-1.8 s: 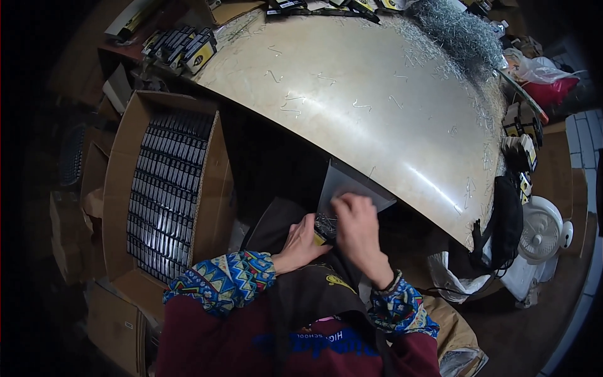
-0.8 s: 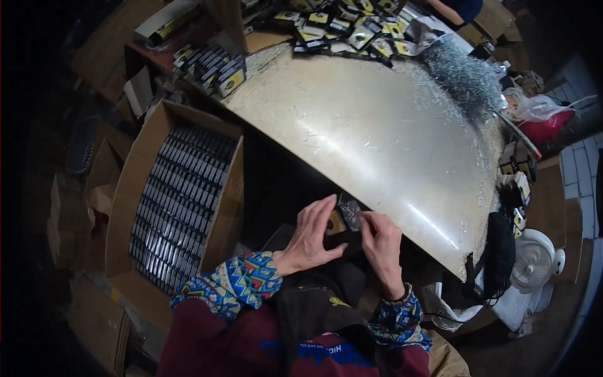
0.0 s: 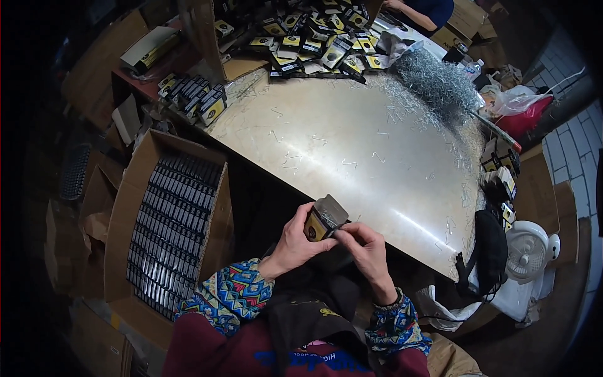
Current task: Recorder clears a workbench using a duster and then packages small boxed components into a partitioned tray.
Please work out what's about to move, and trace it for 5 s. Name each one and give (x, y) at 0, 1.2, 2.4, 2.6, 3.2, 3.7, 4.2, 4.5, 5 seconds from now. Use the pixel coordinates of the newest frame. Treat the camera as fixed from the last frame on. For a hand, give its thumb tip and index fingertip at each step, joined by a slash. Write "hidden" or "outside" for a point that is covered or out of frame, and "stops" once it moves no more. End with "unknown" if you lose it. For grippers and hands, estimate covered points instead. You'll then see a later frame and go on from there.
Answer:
small black and yellow box: (324, 220) (323, 228) (238, 127) (227, 112) stops
small black and yellow box: hidden hidden (367, 33) (364, 72) (297, 243) (317, 268) (319, 265) (309, 273) (307, 254)
bunch of metal pins: hidden hidden (431, 112) (422, 134) (366, 187) (341, 245) (322, 259) (316, 258) (305, 257)
left hand: (334, 241)/(319, 204) (320, 234)/(311, 216) (372, 42)/(361, 44) (372, 59)/(366, 60) (297, 229)/(300, 227) (324, 266)/(323, 252) (324, 273)/(316, 253) (314, 280)/(312, 258) (318, 265)/(309, 232)
right hand: (338, 237)/(338, 227) (323, 234)/(325, 223) (424, 119)/(427, 111) (408, 145)/(409, 131) (370, 174)/(377, 157) (362, 246)/(352, 229) (332, 264)/(332, 249) (316, 281)/(311, 266) (334, 262)/(333, 248)

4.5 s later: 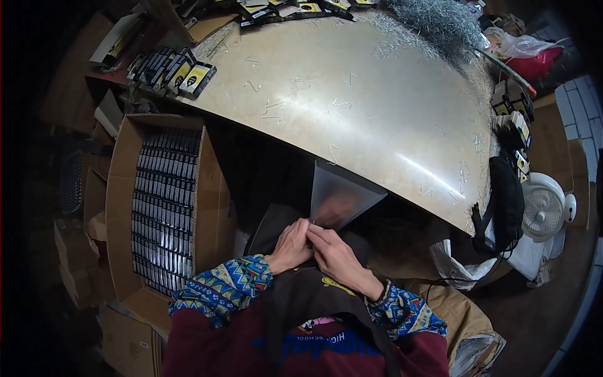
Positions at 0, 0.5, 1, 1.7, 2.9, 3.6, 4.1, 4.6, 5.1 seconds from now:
small black and yellow box: (309, 239) (300, 220) (332, 188) (333, 186) (318, 180) (330, 179) (325, 180) (316, 188) (315, 183)
bunch of metal pins: (312, 223) (297, 225) (339, 188) hidden hidden hidden hidden hidden hidden
left hand: (315, 246)/(310, 222) (314, 232)/(297, 194) (327, 212)/(314, 155) (335, 202)/(327, 161) (319, 200)/(308, 157) (328, 198)/(314, 148) (333, 197)/(315, 153) (321, 198)/(305, 168) (318, 188)/(306, 170)
right hand: (314, 250)/(308, 233) (330, 229)/(328, 212) (360, 179)/(360, 174) (339, 182)/(340, 172) (343, 179)/(346, 172) (357, 168)/(357, 162) (330, 190)/(331, 171) (325, 188)/(326, 175) (318, 194)/(318, 183)

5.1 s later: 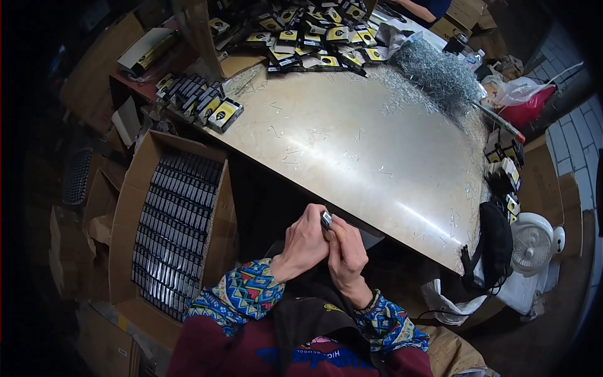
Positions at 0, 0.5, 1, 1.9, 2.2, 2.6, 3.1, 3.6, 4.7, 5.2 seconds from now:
small black and yellow box: (326, 223) (377, 204) (374, 202) hidden hidden hidden hidden (226, 112) stops
small black and yellow box: hidden hidden hidden hidden (315, 44) (339, 62) (351, 85) (303, 207) (320, 270) (323, 272)
bunch of metal pins: hidden hidden hidden hidden hidden hidden (417, 152) (402, 158) (360, 185) (349, 220)
left hand: (329, 228)/(321, 212) (305, 213)/(292, 190) (332, 225)/(325, 202) (264, 79)/(262, 69) (296, 43)/(319, 30) (324, 65)/(344, 47) (346, 96)/(349, 77) (300, 188)/(306, 188) (322, 261)/(325, 255) (323, 263)/(327, 257)
right hand: (329, 232)/(331, 223) (379, 222)/(377, 203) (369, 222)/(373, 201) (430, 177)/(432, 166) (475, 132)/(483, 130) (451, 117)/(455, 111) (442, 138)/(445, 130) (399, 141)/(405, 127) (357, 147)/(353, 136) (344, 198)/(345, 183)

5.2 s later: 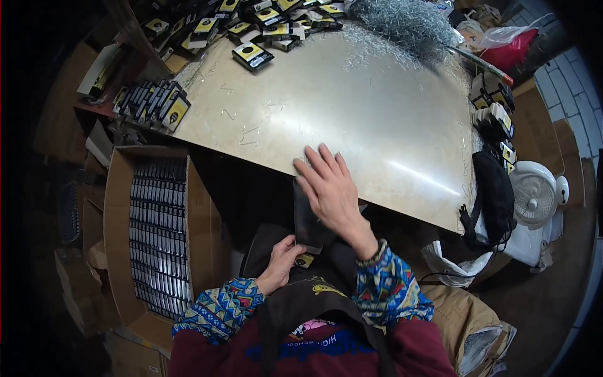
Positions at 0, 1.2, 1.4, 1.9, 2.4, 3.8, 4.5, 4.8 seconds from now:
small black and yellow box: (304, 258) (297, 236) (294, 233) (300, 231) (304, 221) (200, 106) stops
small black and yellow box: (253, 56) (253, 56) (253, 56) (253, 56) (253, 56) (268, 54) (281, 244) (305, 260)
bunch of metal pins: (316, 200) (292, 234) (289, 231) hidden hidden hidden hidden hidden
bunch of metal pins: hidden hidden hidden hidden hidden (385, 77) (351, 122) (321, 168)
left hand: (302, 249)/(306, 241) (306, 253)/(277, 214) (306, 251)/(277, 216) (298, 239)/(285, 214) (303, 231)/(288, 208) (280, 53)/(274, 48) (280, 237)/(282, 228) (302, 247)/(303, 241)
right hand: (301, 178)/(299, 161) (302, 245)/(301, 231) (305, 244)/(304, 230) (298, 237)/(297, 226) (302, 231)/(298, 220) (371, 98)/(370, 83) (340, 116)/(342, 95) (307, 183)/(314, 154)

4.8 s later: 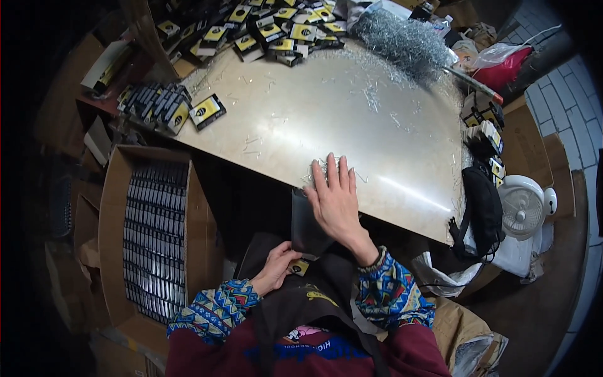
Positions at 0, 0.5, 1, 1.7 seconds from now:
small black and yellow box: (300, 266) (296, 263) (279, 259) (310, 229)
bunch of metal pins: (322, 175) (297, 247) (279, 257) (316, 224)
left hand: (299, 252)/(300, 246) (303, 268)/(296, 250) (285, 270)/(274, 240) (229, 158)/(211, 132)
right hand: (309, 188)/(316, 162) (319, 239)/(310, 226) (293, 271)/(287, 256) (332, 219)/(332, 214)

